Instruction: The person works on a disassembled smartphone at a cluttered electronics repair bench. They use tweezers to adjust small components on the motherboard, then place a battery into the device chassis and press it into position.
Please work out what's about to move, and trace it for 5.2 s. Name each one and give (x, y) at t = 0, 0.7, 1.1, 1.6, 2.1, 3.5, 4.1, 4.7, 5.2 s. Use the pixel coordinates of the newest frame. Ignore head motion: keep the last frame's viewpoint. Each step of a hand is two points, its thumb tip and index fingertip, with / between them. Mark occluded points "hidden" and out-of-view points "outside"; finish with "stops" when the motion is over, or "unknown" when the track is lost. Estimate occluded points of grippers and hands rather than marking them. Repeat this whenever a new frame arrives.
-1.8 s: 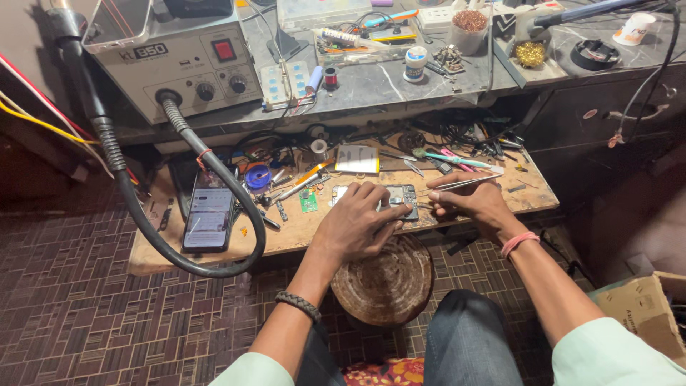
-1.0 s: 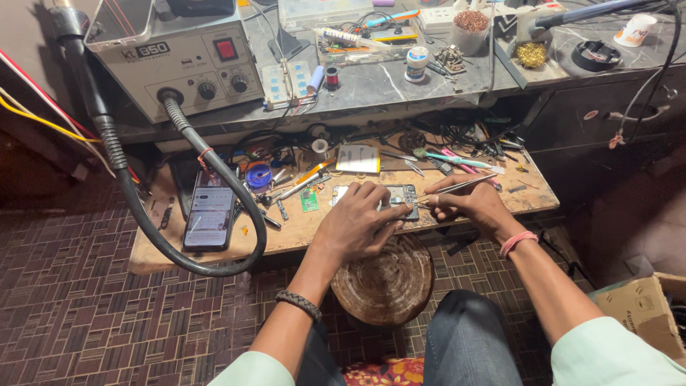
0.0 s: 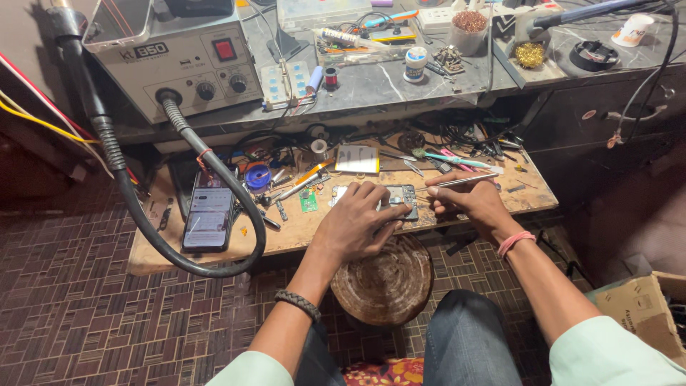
right hand: (434, 192)/(429, 185) (433, 193)/(428, 187) (434, 193)/(429, 187) (432, 200)/(428, 193) stops

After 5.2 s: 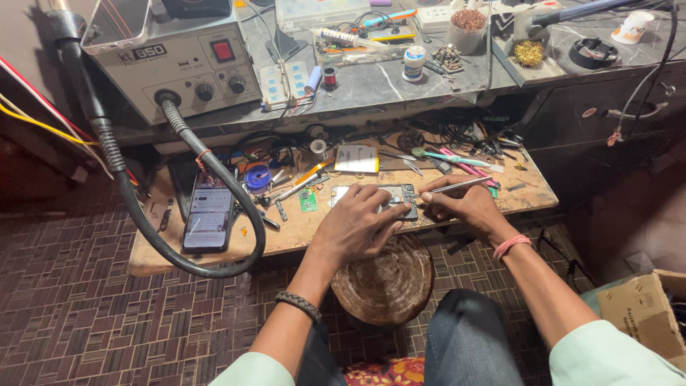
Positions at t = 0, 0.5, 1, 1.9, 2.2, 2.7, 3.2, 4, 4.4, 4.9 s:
metal tweezers: (456, 187) (455, 186) (456, 186) (457, 184) (459, 184) (459, 185) (459, 184) (458, 185) (460, 185) (472, 172)
left hand: (398, 225)/(406, 207) (399, 226)/(403, 204) (399, 227)/(402, 204) (399, 227)/(402, 203) (400, 228)/(403, 204) (400, 226)/(402, 204) (398, 227)/(402, 204) (399, 227)/(402, 204) (399, 229)/(402, 204) (390, 203)/(376, 170)
right hand: (425, 197)/(424, 194) (426, 198)/(425, 196) (426, 197)/(424, 194) (427, 194)/(425, 192) (428, 191)/(428, 192) (427, 193)/(428, 194) (428, 191)/(427, 193) (428, 192)/(427, 193) (428, 192)/(430, 194) (439, 174)/(441, 172)

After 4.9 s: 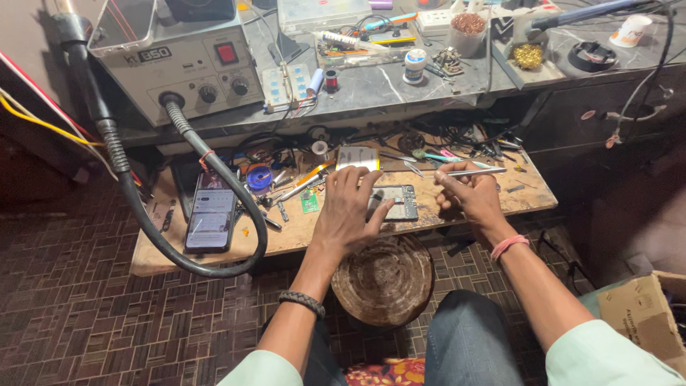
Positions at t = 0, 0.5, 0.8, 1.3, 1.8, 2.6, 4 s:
metal tweezers: (472, 173) (472, 144) (484, 140) hidden hidden hidden hidden
left hand: (391, 204)/(377, 172) (387, 205)/(373, 173) (384, 204)/(373, 174) (382, 203)/(372, 177) (382, 205)/(372, 176) (376, 201)/(371, 178) (366, 203)/(358, 185)
right hand: (439, 175)/(441, 173) (470, 141)/(463, 143) (486, 133)/(468, 136) (462, 157)/(452, 157) (439, 185)/(435, 184) (433, 190)/(428, 187) (400, 224)/(406, 182)

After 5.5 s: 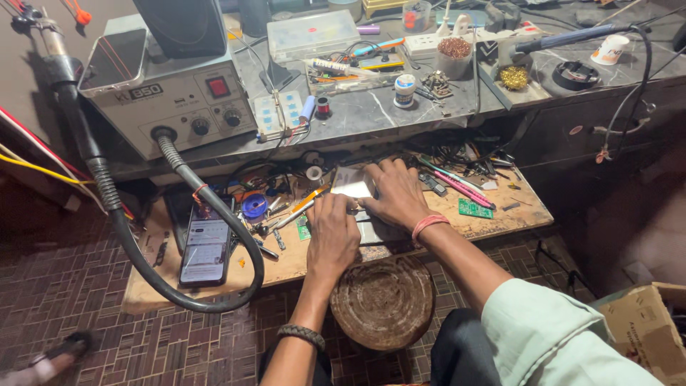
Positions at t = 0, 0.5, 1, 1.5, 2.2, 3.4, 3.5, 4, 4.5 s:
white phone battery with yellow edge: (353, 183) (366, 173) (427, 190) (420, 207) (425, 188) (435, 184) (430, 188) (425, 192) (426, 196)
left hand: (348, 215)/(350, 207) (345, 215)/(348, 208) (346, 215)/(349, 209) (347, 215)/(349, 207) (336, 212)/(346, 200) (335, 223)/(341, 228) (338, 224)/(346, 230) (315, 207)/(305, 187) (315, 199)/(311, 194)
right hand: (361, 201)/(365, 169) (375, 185)/(380, 176) (432, 188)/(426, 183) (420, 201)/(412, 201) (435, 190)/(426, 168) (417, 191)/(441, 159) (411, 201)/(437, 164) (403, 202)/(430, 170) (427, 192)/(428, 178)

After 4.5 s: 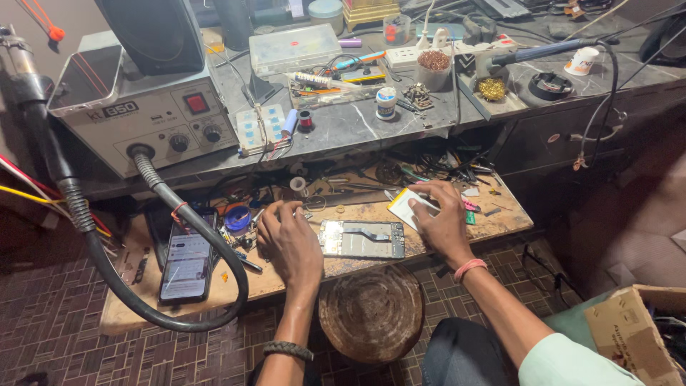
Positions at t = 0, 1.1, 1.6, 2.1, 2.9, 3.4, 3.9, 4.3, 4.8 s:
left hand: (301, 213)/(297, 209) (323, 224)/(324, 201) (321, 223)/(331, 208) (331, 225)/(338, 218) (360, 248)/(354, 209) (373, 273)/(365, 219) (373, 269)/(362, 226) (372, 263)/(358, 220) (375, 258)/(358, 212)
right hand: (412, 203)/(412, 190) (390, 215)/(387, 206) (390, 221)/(384, 215) (389, 223)/(384, 217) (386, 225)/(384, 219) (387, 255)/(389, 218) (395, 221)/(404, 218) (384, 216)/(388, 217) (371, 219)/(373, 221)

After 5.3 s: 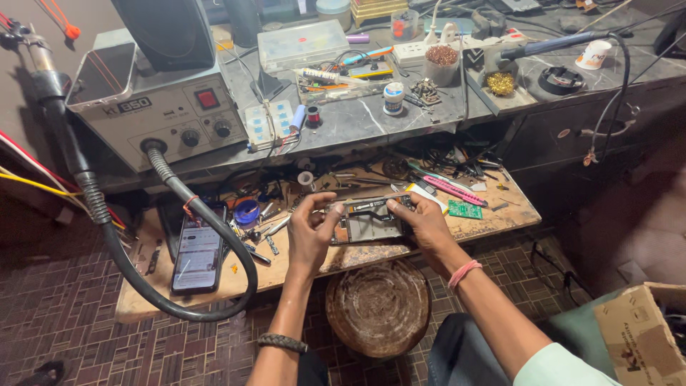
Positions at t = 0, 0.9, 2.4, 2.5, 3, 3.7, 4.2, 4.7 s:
right hand: (389, 203)/(385, 201) (388, 204)/(384, 200) (378, 209)/(386, 203) stops

